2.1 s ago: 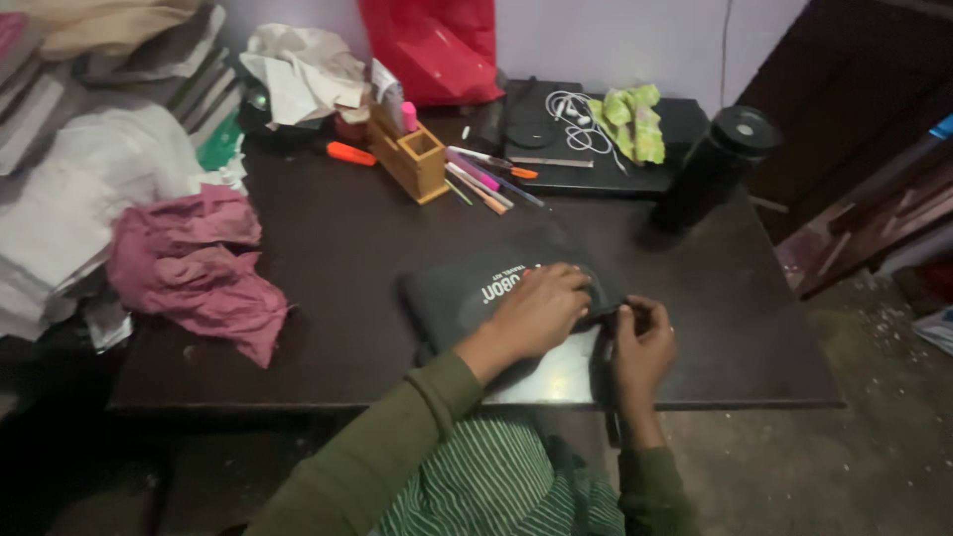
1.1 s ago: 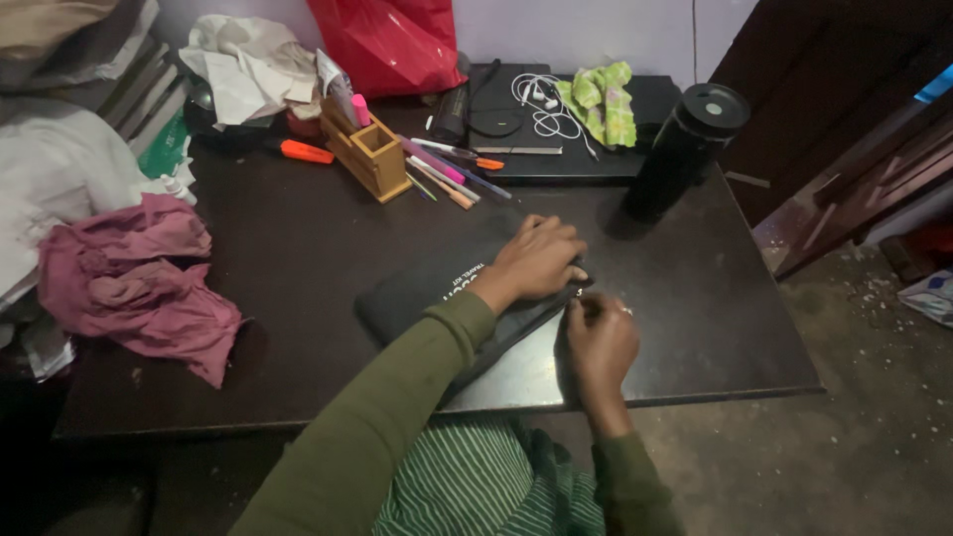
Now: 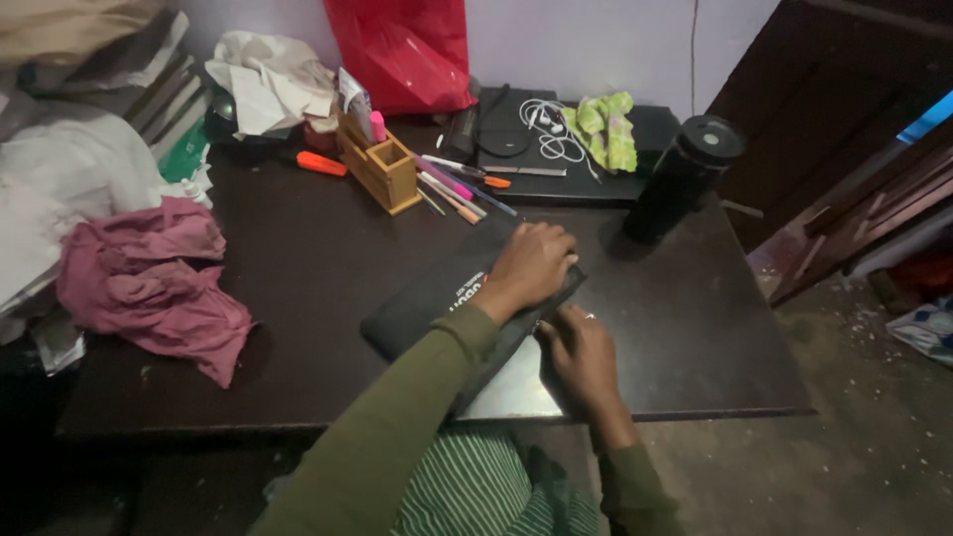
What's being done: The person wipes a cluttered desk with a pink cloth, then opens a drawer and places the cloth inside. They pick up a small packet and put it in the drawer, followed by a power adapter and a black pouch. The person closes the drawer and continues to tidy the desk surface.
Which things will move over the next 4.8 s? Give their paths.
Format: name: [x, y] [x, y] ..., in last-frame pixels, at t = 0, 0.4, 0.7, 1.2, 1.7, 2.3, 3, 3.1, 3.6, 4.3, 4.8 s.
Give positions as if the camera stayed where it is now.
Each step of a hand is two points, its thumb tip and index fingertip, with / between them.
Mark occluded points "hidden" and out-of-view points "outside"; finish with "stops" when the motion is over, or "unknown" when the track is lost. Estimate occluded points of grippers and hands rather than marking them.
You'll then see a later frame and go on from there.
black UBON travel pouch: [474, 307] [475, 304] [475, 304] [475, 301] [487, 298] [449, 288] [369, 295] [335, 294] [266, 287] stops
black flask: [682, 180] [682, 180] [682, 180] [682, 180] [682, 180] [682, 180] [682, 180] [682, 180] [680, 177] [489, 208] [331, 177]
left hand: [575, 262]/[572, 255] [544, 306]/[556, 298] [548, 291]/[561, 284] [547, 288]/[558, 280] [543, 288]/[551, 286] [492, 241]/[487, 236] [413, 268]/[427, 253] [377, 265]/[390, 250] [425, 282]/[422, 259] [405, 284]/[401, 256] [323, 236]/[300, 200]
right hand: [543, 328]/[550, 322] [557, 312]/[563, 311] [558, 313]/[559, 316] [555, 327]/[554, 325] [560, 316]/[562, 319] [556, 326]/[551, 330] [566, 312]/[561, 311] [588, 296]/[586, 289] [640, 201]/[714, 182] [466, 246]/[499, 203] [319, 228]/[341, 171]

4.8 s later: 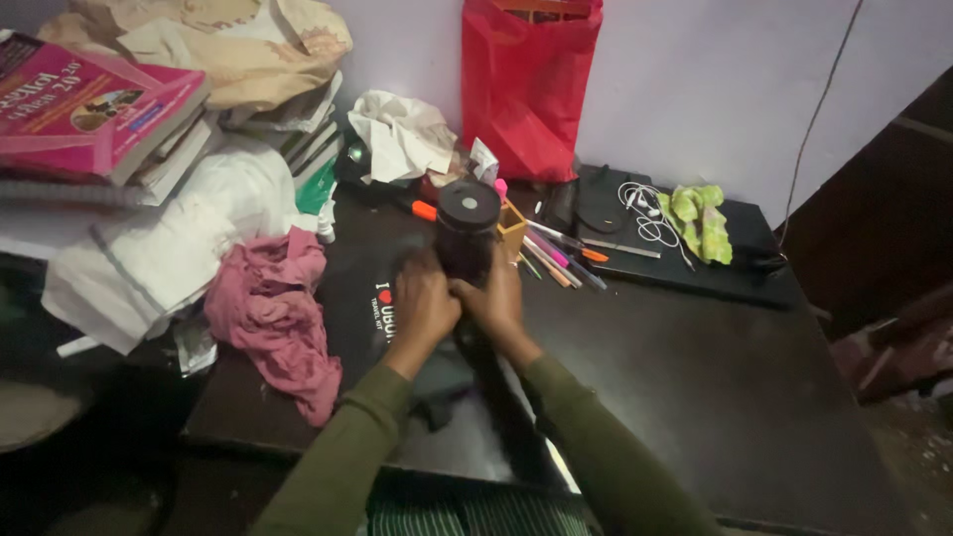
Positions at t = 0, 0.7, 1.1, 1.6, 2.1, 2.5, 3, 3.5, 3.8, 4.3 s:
black flask: [466, 238] [433, 217] stops
black notebook: [618, 211] [618, 211] [604, 219] [607, 228] [617, 222] [630, 212] [477, 87] [364, 142] [352, 168] [367, 202]
white wired earphones: [648, 213] [648, 213] [648, 213] [632, 218] [638, 215] [658, 185] [533, 55] [368, 149] [346, 185] [376, 221]
left hand: [447, 290]/[434, 255] [494, 255]/[480, 231] [588, 261]/[563, 224] [596, 253]/[568, 230] [592, 245]/[570, 231] [600, 243]/[571, 228] [439, 121]/[396, 103] [347, 195]/[351, 191] [367, 216]/[365, 211] [357, 226]/[326, 210]
right hand: [451, 283]/[482, 236] [629, 265]/[637, 258] [640, 239]/[661, 247] [628, 225]/[630, 233] [648, 228]/[657, 225] [672, 198]/[680, 190] [533, 86]/[541, 74] [371, 133]/[361, 122] [362, 160]/[361, 151] [427, 96]/[427, 93]

